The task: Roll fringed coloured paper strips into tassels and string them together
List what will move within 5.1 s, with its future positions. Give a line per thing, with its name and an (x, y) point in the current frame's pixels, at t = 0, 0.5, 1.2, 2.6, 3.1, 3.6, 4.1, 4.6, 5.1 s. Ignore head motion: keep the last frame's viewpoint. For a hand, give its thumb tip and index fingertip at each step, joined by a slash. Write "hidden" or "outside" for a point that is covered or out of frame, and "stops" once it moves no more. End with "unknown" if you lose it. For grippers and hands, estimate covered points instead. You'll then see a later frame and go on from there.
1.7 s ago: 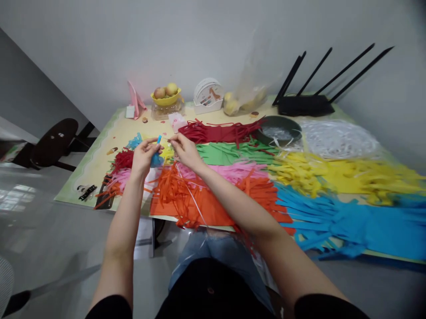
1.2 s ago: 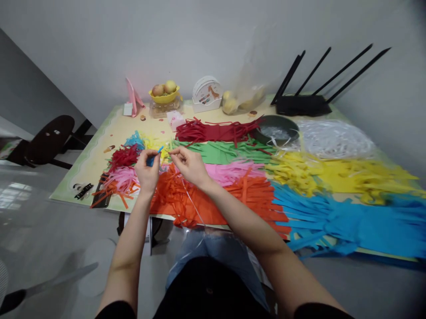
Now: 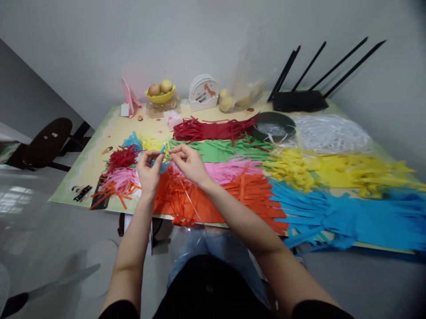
blue paper tassel: (157, 162) (158, 161) (161, 163) (164, 177) (174, 179) (175, 178) (176, 181) (181, 181) (181, 181)
dark red paper tassel: (122, 157) (122, 157) (122, 157) (136, 144) (168, 167) (169, 168) (170, 167) (166, 176) (166, 176)
pink paper tassel: (122, 178) (122, 178) (122, 178) (122, 178) (122, 178) (122, 178) (122, 178) (114, 182) (131, 168)
left hand: (163, 155)/(159, 154) (164, 155)/(162, 152) (167, 159)/(166, 158) (139, 141)/(137, 137) (171, 155)/(168, 152) (172, 155)/(168, 152) (177, 161)/(177, 160) (144, 169)/(148, 172) (131, 147)/(131, 147)
right hand: (171, 155)/(171, 156) (172, 154)/(173, 156) (170, 155)/(169, 151) (174, 152)/(176, 154) (176, 154)/(179, 158) (176, 156)/(180, 161) (175, 158)/(176, 155) (191, 146)/(195, 146) (177, 154)/(180, 155)

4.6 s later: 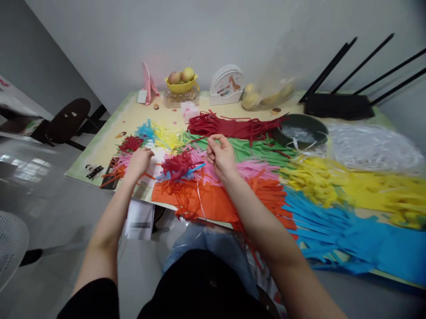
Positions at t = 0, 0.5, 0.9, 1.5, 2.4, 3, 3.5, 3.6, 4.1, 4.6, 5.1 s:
pink paper tassel: (124, 165) (142, 153) (165, 159) (172, 156) (189, 161) (180, 161) (178, 162) (174, 164) (175, 170) (179, 171) (191, 158)
yellow paper tassel: (168, 139) (168, 139) (168, 139) (168, 139) (168, 139) (170, 133) (174, 127) (185, 140) (204, 148) (210, 147) (190, 162)
left hand: (155, 157)/(158, 160) (145, 132)/(144, 133) (178, 144)/(173, 141) (181, 146)/(175, 148) (184, 163)/(185, 164) (170, 151)/(173, 151) (171, 121)/(170, 120) (183, 132)/(179, 129) (195, 146)/(188, 141) (193, 148)/(189, 145) (182, 158)/(180, 158)
right hand: (207, 138)/(211, 140) (191, 144)/(193, 146) (185, 149)/(187, 152) (185, 148)/(190, 153) (208, 139)/(209, 143) (204, 141)/(205, 144) (193, 143)/(192, 145) (193, 143)/(191, 144) (195, 146)/(194, 150) (193, 149)/(192, 141) (213, 135)/(216, 140)

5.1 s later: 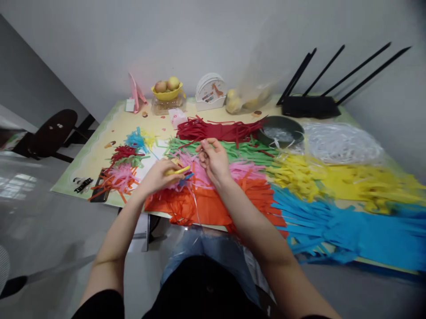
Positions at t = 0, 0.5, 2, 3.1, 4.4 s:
blue paper tassel: (185, 180) (183, 180) (181, 185) (186, 184) (176, 188)
pink paper tassel: (178, 166) (162, 176) (166, 184) (156, 174) hidden
yellow paper tassel: (176, 172) (176, 160) (181, 166) (178, 167) hidden
green paper tassel: (130, 160) (133, 161) (167, 163) (165, 179) (163, 186)
orange paper tassel: (111, 183) (111, 183) (111, 183) (111, 183) (149, 184)
left hand: (171, 165)/(170, 165) (143, 157)/(145, 158) (176, 157)/(172, 153) (143, 169)/(144, 169) (143, 162)/(143, 164)
right hand: (198, 141)/(202, 146) (191, 147)/(193, 148) (177, 157)/(183, 164) (202, 142)/(205, 144) (157, 159)/(156, 160)

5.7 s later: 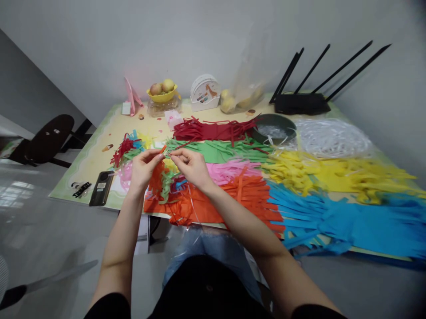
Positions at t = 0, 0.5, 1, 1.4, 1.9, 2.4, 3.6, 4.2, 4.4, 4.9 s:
green paper tassel: (167, 182) (167, 181) (166, 183) (166, 186) (167, 194) (171, 187) (171, 188) (172, 186) (176, 187) (171, 185)
orange paper tassel: (156, 175) (156, 176) (157, 177) (155, 185) (162, 185) (159, 193) (163, 183) stops
left hand: (166, 155)/(163, 152) (167, 155)/(164, 152) (166, 157)/(167, 155) (168, 161)/(170, 159) (171, 170)/(173, 168) (170, 170)/(176, 163) (170, 162)/(172, 160) (168, 158)/(167, 161) (169, 158)/(166, 161) (173, 162)/(173, 164)
right hand: (170, 157)/(170, 159) (170, 157)/(170, 160) (168, 157)/(171, 154) (169, 160)/(166, 151) (175, 152)/(179, 156) (173, 156)/(177, 159) (175, 158)/(179, 161) (176, 163)/(178, 167) (176, 164)/(179, 168) (172, 161)/(174, 158)

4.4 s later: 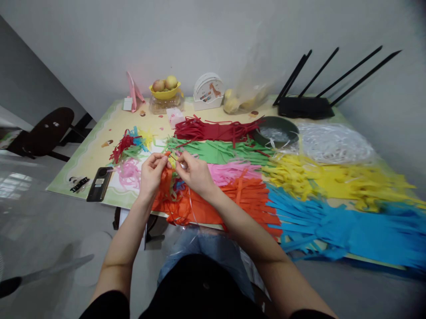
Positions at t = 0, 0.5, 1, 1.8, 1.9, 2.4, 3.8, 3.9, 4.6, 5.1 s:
blue paper tassel: (135, 136) (135, 136) (135, 136) (123, 129) (121, 128) (163, 166) (169, 162) (169, 162) (156, 165) (157, 167)
dark red paper tassel: (122, 144) (122, 144) (122, 144) (122, 144) (122, 144) (122, 144) (122, 144) (122, 144) (132, 148) (131, 147)
left hand: (169, 156)/(166, 160) (174, 161)/(173, 163) (154, 153)/(155, 155) (106, 111)/(106, 116) (111, 113)/(106, 118) (173, 158)/(163, 156) (174, 163)/(175, 163) (175, 167)/(175, 169) (138, 140)/(137, 141) (142, 144)/(138, 142)
right hand: (176, 164)/(179, 167) (172, 160)/(174, 157) (186, 144)/(189, 150) (175, 151)/(179, 156) (173, 151)/(175, 154) (168, 152)/(168, 151) (171, 159)/(173, 157) (174, 155)/(179, 156) (184, 147)/(186, 148) (184, 147)/(186, 151)

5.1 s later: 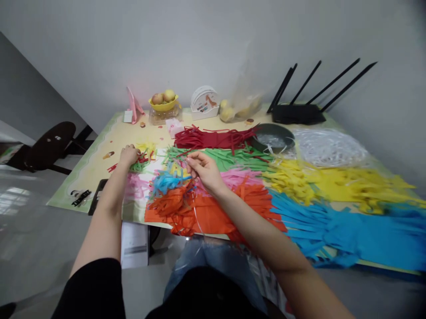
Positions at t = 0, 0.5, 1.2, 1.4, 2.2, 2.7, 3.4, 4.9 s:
orange paper tassel: (170, 201) (169, 201) (169, 208) (170, 209) (171, 207) (177, 210) (173, 217) (183, 214)
blue paper tassel: (165, 183) (165, 183) (168, 189) (169, 189) (170, 189) (184, 187) (152, 199) hidden
dark red paper tassel: (133, 159) (122, 135) (169, 174) (171, 174) (171, 174) (170, 182) (159, 196) (172, 200)
pink paper tassel: (136, 185) (136, 185) (136, 185) (136, 185) (136, 185) (136, 185) (134, 189) (173, 191)
left hand: (143, 155)/(139, 153) (132, 136)/(125, 133) (168, 161)/(167, 156) (167, 161)/(167, 156) (166, 163)/(167, 158) (178, 186)/(178, 186) (139, 171)/(140, 171) (171, 178)/(172, 180)
right hand: (186, 159)/(188, 161) (178, 163)/(179, 165) (177, 166)/(178, 171) (177, 167)/(180, 171) (177, 166)/(181, 171) (181, 164)/(185, 166) (175, 167)/(176, 169) (188, 155)/(189, 159)

